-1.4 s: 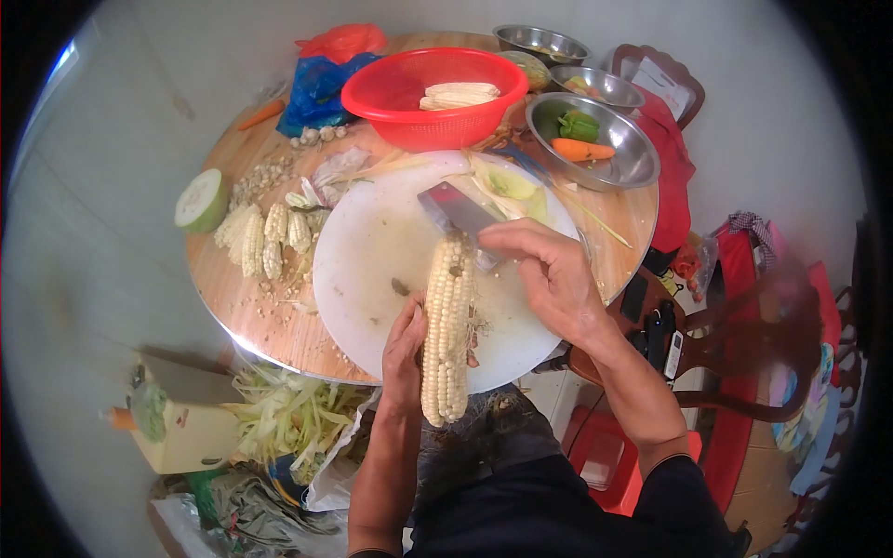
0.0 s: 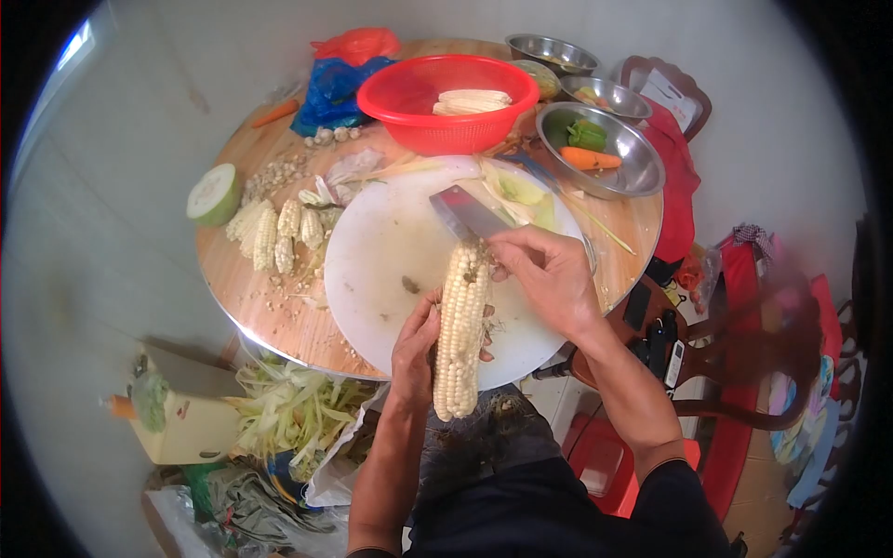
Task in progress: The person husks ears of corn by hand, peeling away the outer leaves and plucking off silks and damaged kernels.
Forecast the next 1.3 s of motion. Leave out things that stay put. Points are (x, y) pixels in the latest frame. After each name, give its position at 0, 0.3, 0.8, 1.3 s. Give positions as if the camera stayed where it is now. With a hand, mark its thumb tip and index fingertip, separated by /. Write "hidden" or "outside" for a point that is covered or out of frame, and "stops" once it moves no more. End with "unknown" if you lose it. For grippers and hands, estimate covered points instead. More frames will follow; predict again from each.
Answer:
husked ear of white corn: (460, 329) (449, 326) (443, 316) (441, 313)
left hand: (434, 305)/(462, 289) (422, 301)/(454, 287) (418, 296)/(441, 280) (410, 294)/(436, 275)
right hand: (499, 254)/(490, 242) (501, 261)/(496, 243) (493, 322)/(500, 321) (473, 327)/(489, 320)

